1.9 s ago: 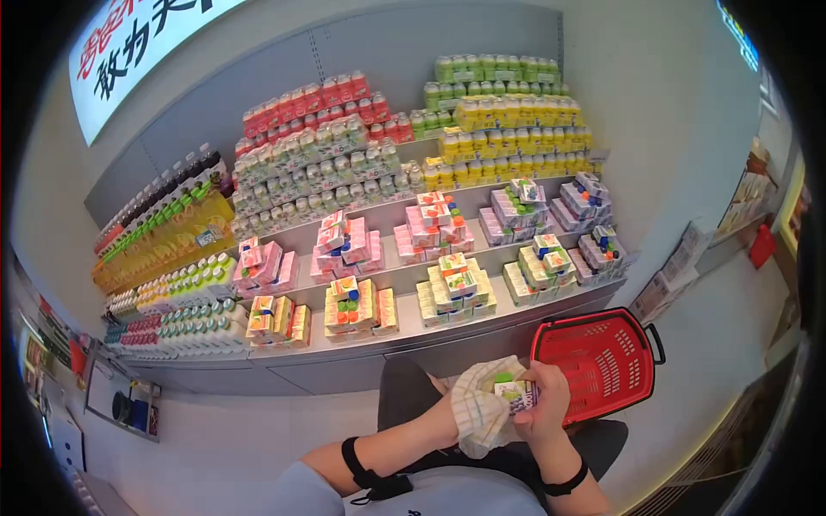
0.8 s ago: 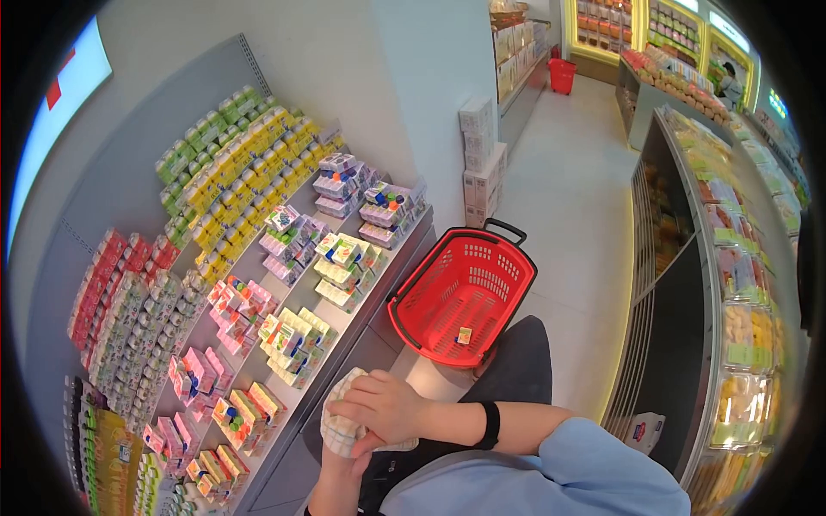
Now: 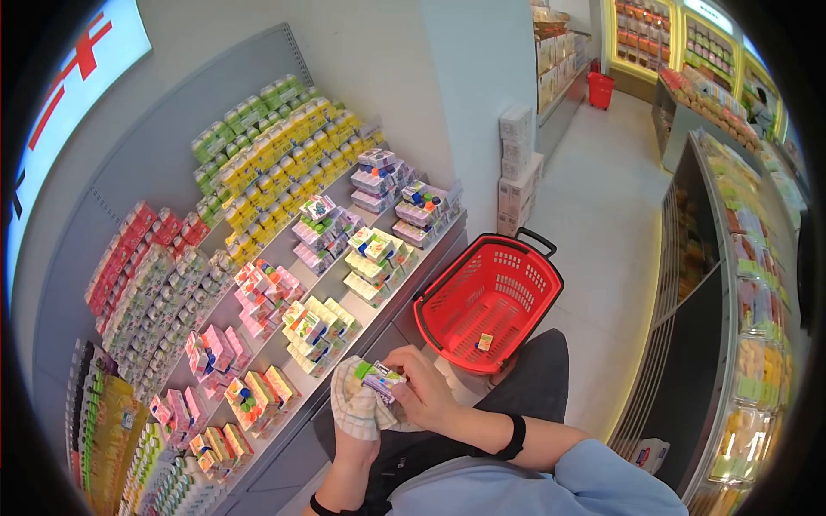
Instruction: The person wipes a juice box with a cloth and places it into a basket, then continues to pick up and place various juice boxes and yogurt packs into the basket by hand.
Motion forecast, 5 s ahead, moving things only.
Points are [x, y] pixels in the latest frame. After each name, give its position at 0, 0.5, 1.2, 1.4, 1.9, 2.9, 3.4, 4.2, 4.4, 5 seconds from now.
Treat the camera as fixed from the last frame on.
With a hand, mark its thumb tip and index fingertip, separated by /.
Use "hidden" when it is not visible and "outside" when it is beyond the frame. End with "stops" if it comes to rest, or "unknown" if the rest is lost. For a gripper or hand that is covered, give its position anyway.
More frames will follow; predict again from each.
white checked cloth: [354, 402] [386, 414] [387, 403] [385, 399] [385, 390] [391, 410] [390, 424] [384, 407] [385, 400] [361, 385]
purple grape juice carton with green cap: [381, 381] [396, 395] [411, 368] [390, 377] [399, 370] [395, 381] [391, 387] [396, 383] [390, 381] [384, 370]
left hand: [366, 391]/[355, 361] [403, 404]/[386, 377] [403, 405]/[386, 375] [399, 395]/[385, 370] [408, 391]/[385, 361] [395, 402]/[393, 373] [394, 405]/[400, 390] [408, 395]/[401, 368] [406, 384]/[400, 355] [357, 370]/[378, 356]
right hand: [392, 384]/[389, 365] [418, 386]/[402, 375] [427, 340]/[415, 352] [396, 373]/[395, 365] [412, 348]/[403, 355] [404, 375]/[400, 370] [389, 365]/[391, 379] [399, 362]/[400, 368] [398, 374]/[402, 372] [388, 396]/[379, 358]

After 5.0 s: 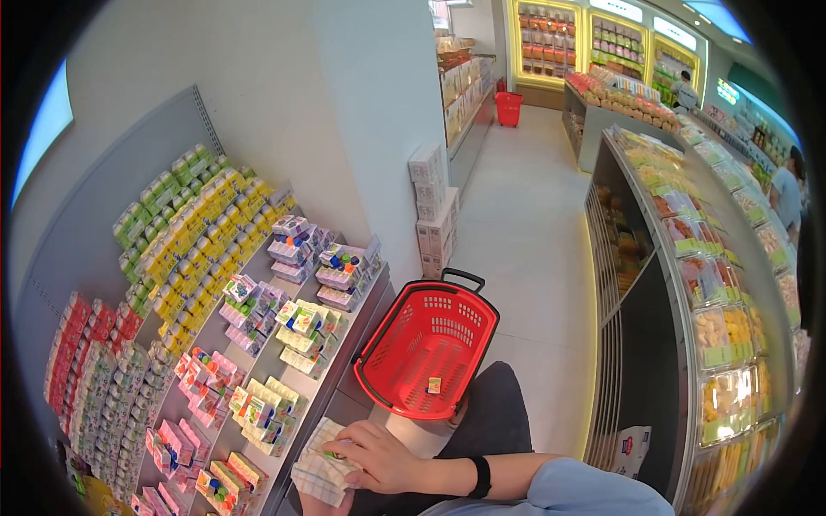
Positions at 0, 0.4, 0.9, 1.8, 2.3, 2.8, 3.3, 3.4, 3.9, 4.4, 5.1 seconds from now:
white checked cloth: [319, 470] [334, 454] [340, 462] [342, 467] [346, 454] [327, 455] [307, 476] [318, 482] [311, 477] [313, 476] [316, 488]
purple grape juice carton with green cap: [336, 454] [346, 454] [360, 453] [353, 442] [363, 429] [335, 423] [360, 262] [355, 257] [347, 256] stops
left hand: [311, 456]/[327, 438] [337, 443]/[339, 427] [352, 446]/[348, 430] [385, 467]/[325, 422] [383, 462]/[351, 426] [342, 444]/[327, 430] [308, 466]/[304, 467] [319, 475]/[313, 478] [318, 467]/[316, 468] [318, 468]/[316, 468] [322, 478]/[318, 478]
right hand: [345, 481]/[327, 445] [358, 483]/[339, 437] [370, 489]/[340, 426] [366, 418]/[343, 415] [369, 405]/[352, 410] [347, 433]/[337, 402] [366, 257]/[369, 254] [360, 252]/[362, 250] [345, 257]/[355, 247] [327, 264]/[335, 243] [424, 344]/[430, 339]

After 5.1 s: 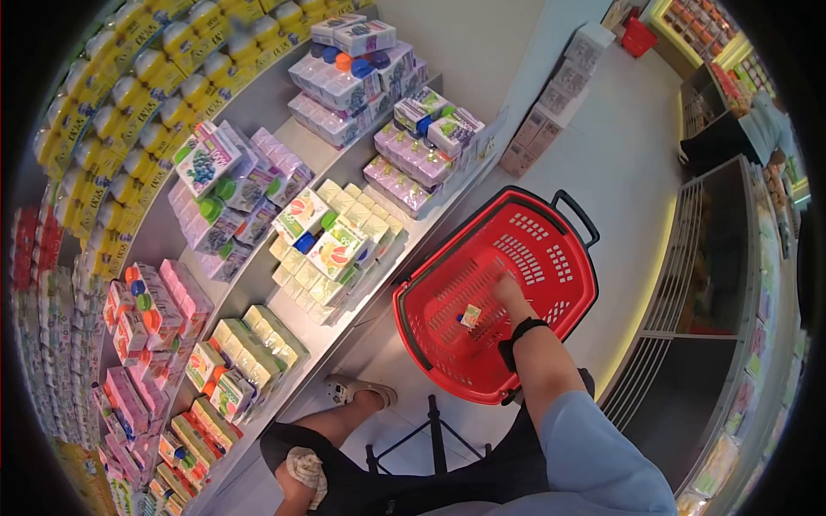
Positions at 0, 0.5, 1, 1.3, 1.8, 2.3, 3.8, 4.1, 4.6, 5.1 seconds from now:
white checked cloth: [307, 472] [306, 461] [321, 466] outside outside outside outside outside outside outside
yellow juice carton with blue cap: [470, 316] [468, 309] [466, 296] outside outside outside hidden outside outside hidden
left hand: [315, 460]/[309, 456] [317, 455]/[306, 443] [319, 453]/[311, 442] outside outside outside outside outside outside outside
right hand: [492, 286]/[498, 278] [459, 315]/[462, 307] [471, 298]/[468, 283] outside unknown

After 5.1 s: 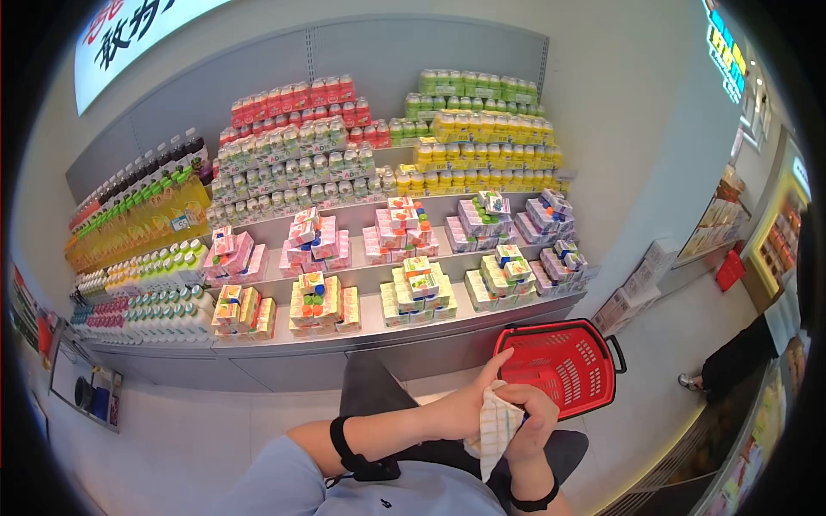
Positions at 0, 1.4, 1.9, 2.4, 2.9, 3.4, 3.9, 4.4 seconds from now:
white checked cloth: [497, 427] [489, 390] [493, 396] [493, 391] [481, 379] [469, 392] [471, 421] [476, 425]
yellow juice carton with blue cap: hidden [500, 364] [508, 389] [511, 409] [503, 406] [502, 393] [500, 418] [494, 426]
left hand: [513, 422]/[510, 357] [509, 392]/[501, 325] [507, 404]/[510, 342] [508, 395]/[500, 338] [497, 376]/[502, 344] [496, 383]/[502, 360] [498, 420]/[510, 369] [497, 421]/[511, 372]
right hand: [552, 418]/[509, 393] [523, 393]/[521, 367] [554, 378]/[493, 368] [527, 420]/[499, 377] [528, 418]/[502, 374] [499, 419]/[498, 367] [500, 453]/[489, 381] [474, 455]/[495, 378]

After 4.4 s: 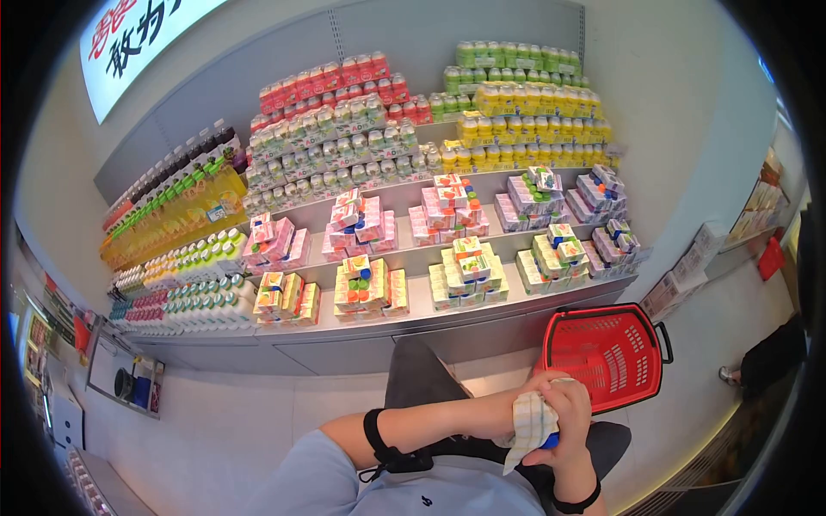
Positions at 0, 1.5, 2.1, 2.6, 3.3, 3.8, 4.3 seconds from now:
white checked cloth: [528, 427] [535, 391] [559, 386] [561, 390] [546, 391] [504, 357] [525, 366]
yellow juice carton with blue cap: [549, 433] [585, 387] [592, 369] [587, 374] [568, 369] [622, 364] [560, 375]
left hand: [551, 425]/[568, 370] [561, 406]/[560, 367] [568, 402]/[572, 360] [575, 388]/[575, 358] [548, 389]/[561, 359] [517, 355]/[511, 332] [552, 368]/[521, 325]
right hand: [525, 464]/[553, 379] [612, 398]/[587, 369] [609, 366]/[586, 356] [595, 373]/[590, 360] [594, 352]/[568, 341] [557, 476]/[519, 452] [575, 388]/[558, 352]

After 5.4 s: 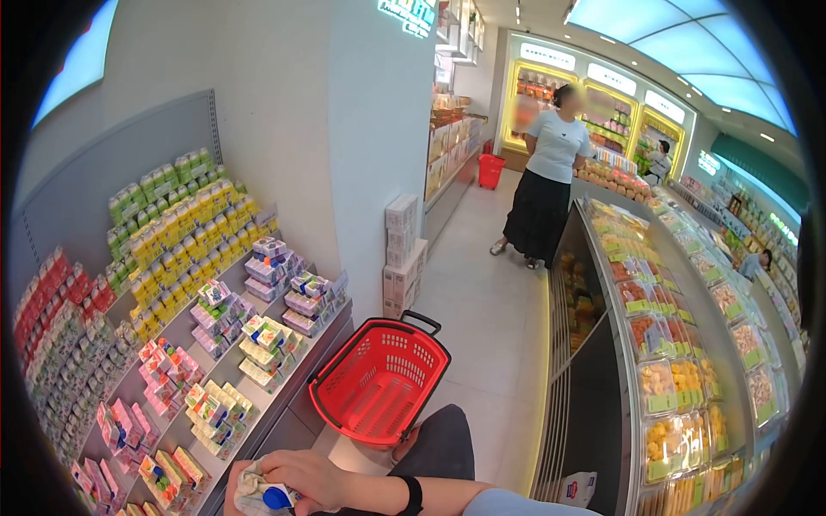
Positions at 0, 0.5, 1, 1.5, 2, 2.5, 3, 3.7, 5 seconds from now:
white checked cloth: [252, 493] [268, 492] [285, 491] [282, 498] [296, 498] [278, 487] [261, 487] [245, 478] [235, 452]
yellow juice carton with blue cap: [276, 497] [278, 476] [274, 469] [268, 481] [266, 485] [276, 474] [256, 467] [254, 464] [271, 460]
left hand: [263, 488]/[266, 469] [264, 483]/[251, 460] [303, 483]/[270, 461] [293, 487]/[256, 444] [297, 492]/[261, 446] [296, 490]/[266, 453] [245, 469]/[248, 449] [241, 479]/[214, 441] [276, 489]/[242, 448]
right hand: outside/[268, 478] [290, 478]/[274, 461] [279, 451]/[278, 452] [273, 500]/[264, 467] [278, 497]/[277, 475] [283, 462]/[276, 455] [269, 494]/[249, 460] [273, 486]/[256, 459] [283, 448]/[261, 433]

